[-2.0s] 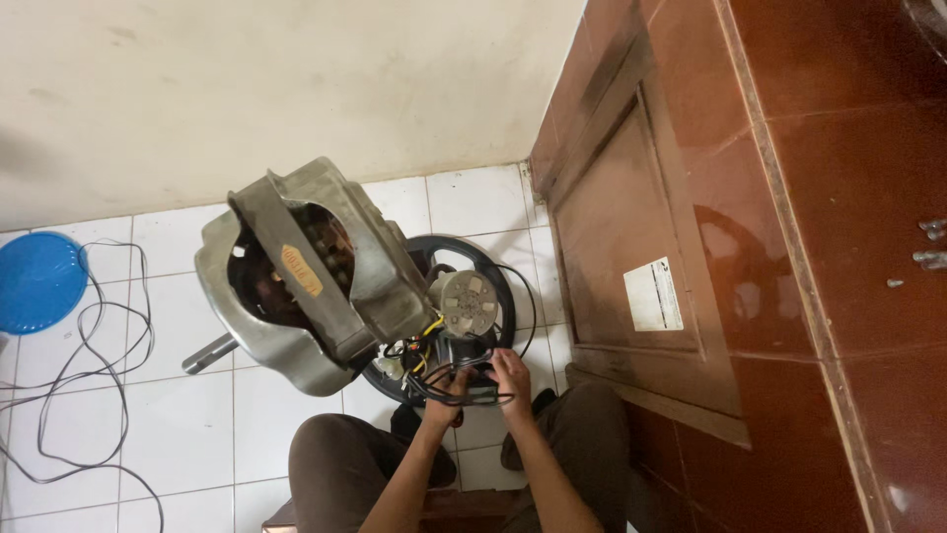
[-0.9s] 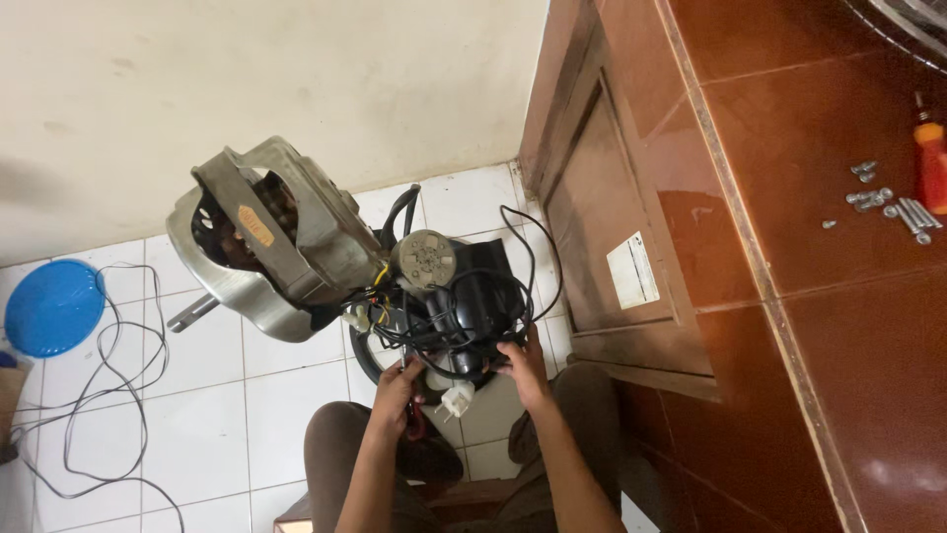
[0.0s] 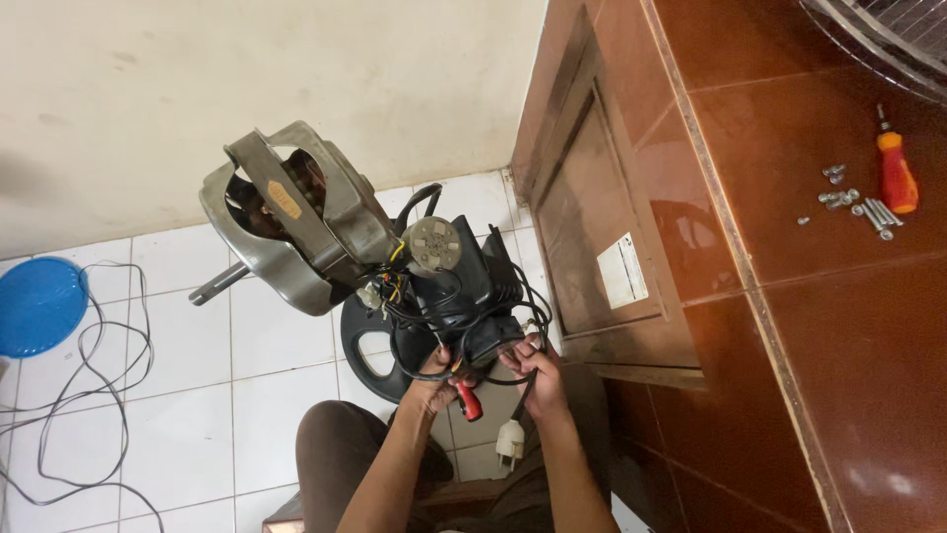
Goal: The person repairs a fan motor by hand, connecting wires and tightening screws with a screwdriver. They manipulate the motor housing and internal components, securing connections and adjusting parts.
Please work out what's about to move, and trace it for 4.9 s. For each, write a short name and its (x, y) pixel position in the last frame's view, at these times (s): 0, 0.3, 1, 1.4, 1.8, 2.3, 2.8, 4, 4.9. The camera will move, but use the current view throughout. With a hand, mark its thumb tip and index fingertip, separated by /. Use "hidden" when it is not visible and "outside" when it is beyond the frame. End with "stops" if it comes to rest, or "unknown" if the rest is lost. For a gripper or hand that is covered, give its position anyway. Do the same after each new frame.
stand fan with exposed motor: (318, 232) (314, 231) (291, 222) (299, 216) (299, 216) (299, 216) (299, 216) (317, 216) (298, 196)
red and black screwdriver: (462, 388) (450, 390) (407, 369) (407, 370) (425, 364) (409, 380) (406, 376) (465, 342) (430, 287)
black plastic motor cover: (471, 293) (467, 295) (445, 303) (445, 297) (466, 307) (466, 336) (456, 335) (449, 290) (449, 290)
left hand: (441, 349)/(454, 359) (453, 345)/(456, 359) (447, 368)/(423, 361) (452, 363)/(417, 353) (449, 356)/(442, 356) (422, 352)/(431, 353) (418, 353)/(426, 354) (401, 269)/(388, 273) (390, 248)/(384, 246)
right hand: (526, 355)/(526, 343) (545, 339)/(538, 334) (480, 331)/(494, 291) (463, 367)/(481, 333) (471, 361)/(477, 340) (469, 341)/(466, 345) (456, 331)/(452, 323) (466, 357)/(459, 354) (426, 284)/(420, 279)

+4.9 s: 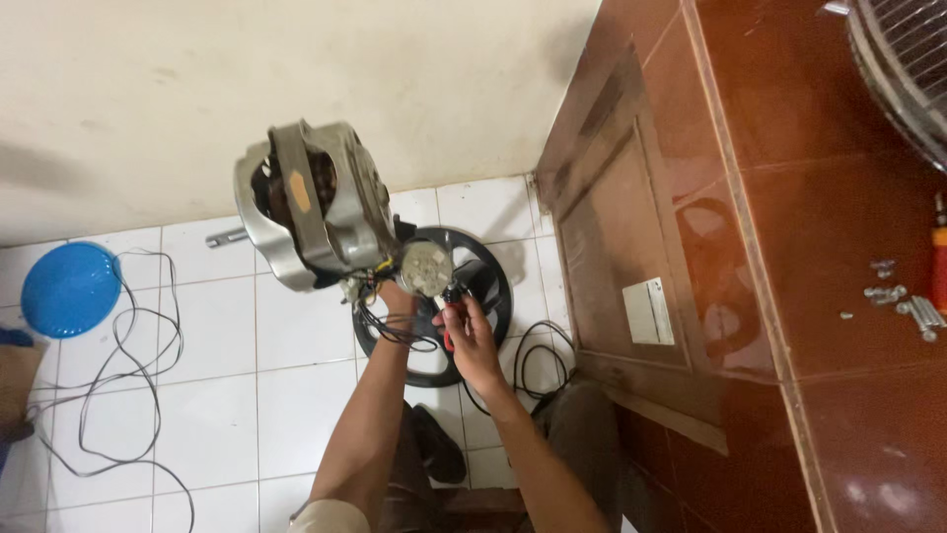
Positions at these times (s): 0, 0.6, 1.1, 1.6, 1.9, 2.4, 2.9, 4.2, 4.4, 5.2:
red and black screwdriver: (450, 314) (463, 305) (484, 266) (490, 243) (522, 235) (648, 289) (698, 330) (837, 364) (836, 357) (412, 423)
left hand: (412, 266)/(406, 263) (407, 285)/(411, 294) (473, 280)/(473, 279) (485, 266)/(482, 264) (522, 250)/(515, 249) (677, 293)/(656, 284) (714, 345)/(699, 348) (890, 376)/(863, 371) (891, 367)/(866, 361) (455, 382)/(444, 391)
right hand: (447, 311)/(440, 304) (447, 318)/(450, 315) (471, 291)/(474, 291) (481, 272)/(482, 277) (508, 266)/(508, 263) (647, 319)/(650, 303) (686, 377)/(699, 347) outside (912, 364)/(901, 348) (470, 352)/(465, 346)

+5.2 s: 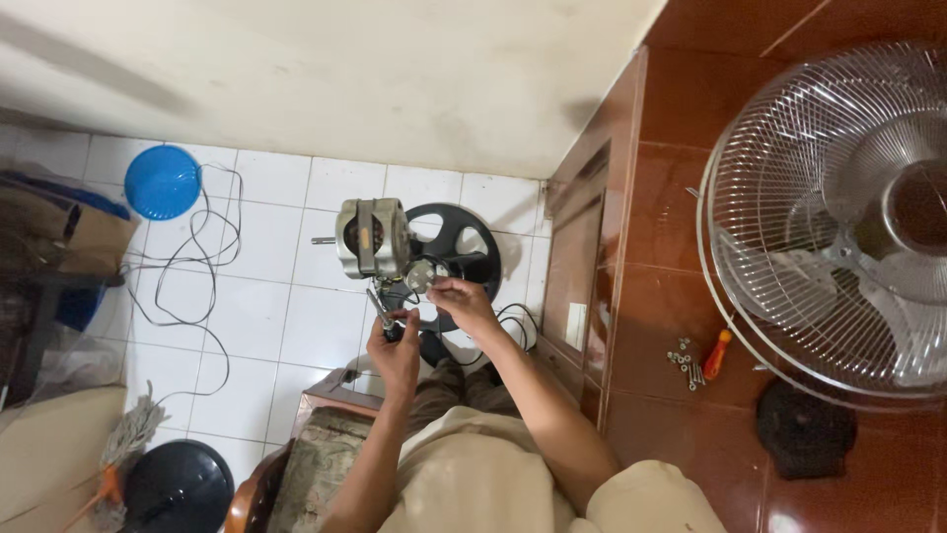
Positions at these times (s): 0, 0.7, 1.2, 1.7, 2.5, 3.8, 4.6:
red and black screwdriver: (389, 326) (362, 327) (377, 325) (378, 330) (385, 328) (387, 330) (389, 321)
left hand: (415, 312)/(409, 314) (385, 305)/(374, 302) (390, 308)/(395, 309) (392, 314)/(394, 311) (381, 315)/(397, 302) (406, 316)/(410, 314) (415, 306)/(399, 296)
right hand: (432, 295)/(430, 290) (434, 281)/(432, 283) (453, 288)/(451, 292) (451, 303)/(437, 305) (435, 281)/(430, 278) (429, 276)/(436, 298) (425, 256)/(432, 253)

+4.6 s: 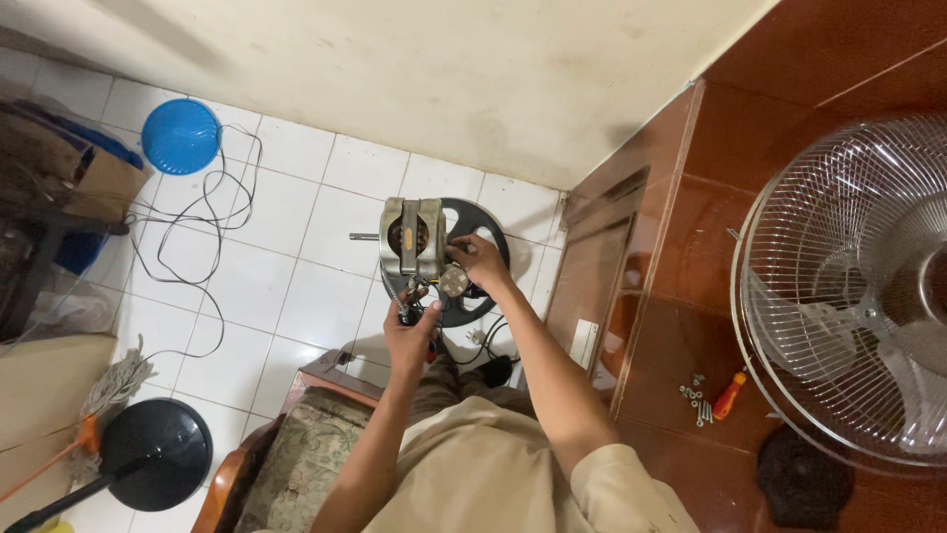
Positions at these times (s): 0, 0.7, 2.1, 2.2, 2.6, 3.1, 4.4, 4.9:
red and black screwdriver: (410, 314) (373, 285) (370, 329) (368, 332) (371, 335) (382, 323) (393, 321) (398, 324)
left hand: (439, 303)/(422, 289) (395, 281)/(387, 273) (388, 322)/(384, 316) (390, 325)/(387, 315) (386, 322)/(391, 310) (397, 312)/(400, 300) (403, 304)/(410, 301) (410, 301)/(415, 307)
right hand: (448, 250)/(454, 247) (435, 282)/(441, 285) (437, 278)/(442, 289) (436, 279)/(443, 288) (443, 282)/(450, 299) (418, 303)/(426, 300) (433, 287)/(443, 275) (446, 299)/(459, 312)

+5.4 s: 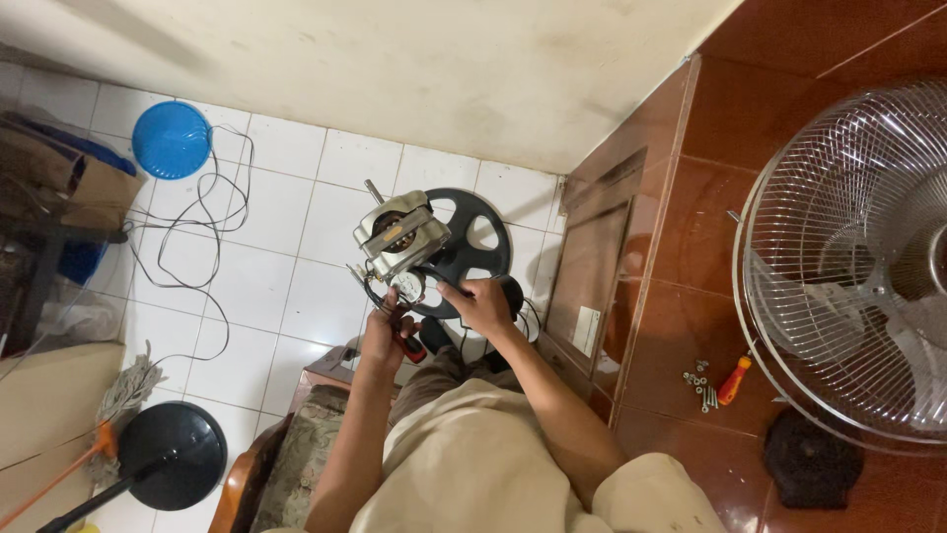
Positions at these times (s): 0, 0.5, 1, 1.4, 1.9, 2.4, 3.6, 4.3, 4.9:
stand fan with exposed motor: (402, 238) (405, 234) (409, 228) (407, 228) (415, 232) (423, 234) (432, 245) (428, 242) (394, 242)
red and black screwdriver: (391, 318) (386, 309) (388, 308) (379, 310) (359, 319) (375, 315) (397, 298) (402, 302) (377, 308)
black plastic motor cover: (502, 296) (501, 279) (471, 267) (472, 279) (486, 282) (477, 263) hidden hidden (465, 269)
left hand: (389, 287)/(406, 297) (385, 283)/(395, 294) (393, 280)/(399, 287) (382, 287)/(391, 290) (364, 300)/(364, 309) (401, 310)/(399, 305) (423, 297)/(419, 281) (432, 297)/(426, 289) (396, 296)/(395, 297)
right hand: (441, 288)/(472, 308) (443, 283)/(475, 300) (438, 287)/(461, 306) (438, 287)/(465, 305) (457, 273)/(467, 276) (454, 274)/(462, 272) (443, 251)/(453, 230) (451, 240)/(464, 222) (415, 277)/(424, 235)

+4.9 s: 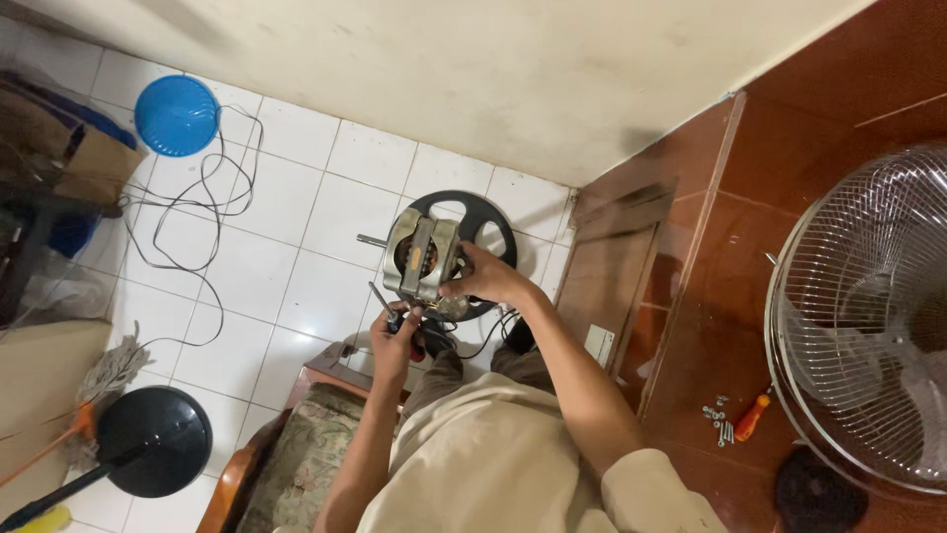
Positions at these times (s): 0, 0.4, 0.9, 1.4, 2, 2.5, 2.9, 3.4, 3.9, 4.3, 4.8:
red and black screwdriver: (397, 321) (396, 324) (387, 325) (402, 319) (415, 327) (405, 342) (391, 349) (382, 350) (395, 360) (406, 353) (406, 322)
black plastic motor cover: (473, 281) (473, 281) (473, 281) (473, 281) (473, 281) (473, 281) (473, 281) (473, 282) (485, 346) (504, 294) (473, 307)
left hand: (417, 311)/(415, 311) (413, 312)/(411, 306) (390, 308)/(389, 296) (415, 303)/(415, 297) (417, 304)/(427, 307) (410, 323)/(420, 311) (397, 328)/(405, 314) (381, 326)/(386, 315) (389, 335)/(395, 320) (406, 335)/(413, 321) (412, 303)/(417, 292)
right hand: (442, 297)/(448, 249) (424, 292)/(434, 266) (421, 299)/(438, 274) (432, 299)/(451, 273) (484, 312)/(481, 304) (442, 326)/(465, 296) (445, 293)/(457, 267) (464, 303)/(467, 312) (485, 307)/(487, 334) (504, 298)/(500, 327) (505, 307)/(502, 333)

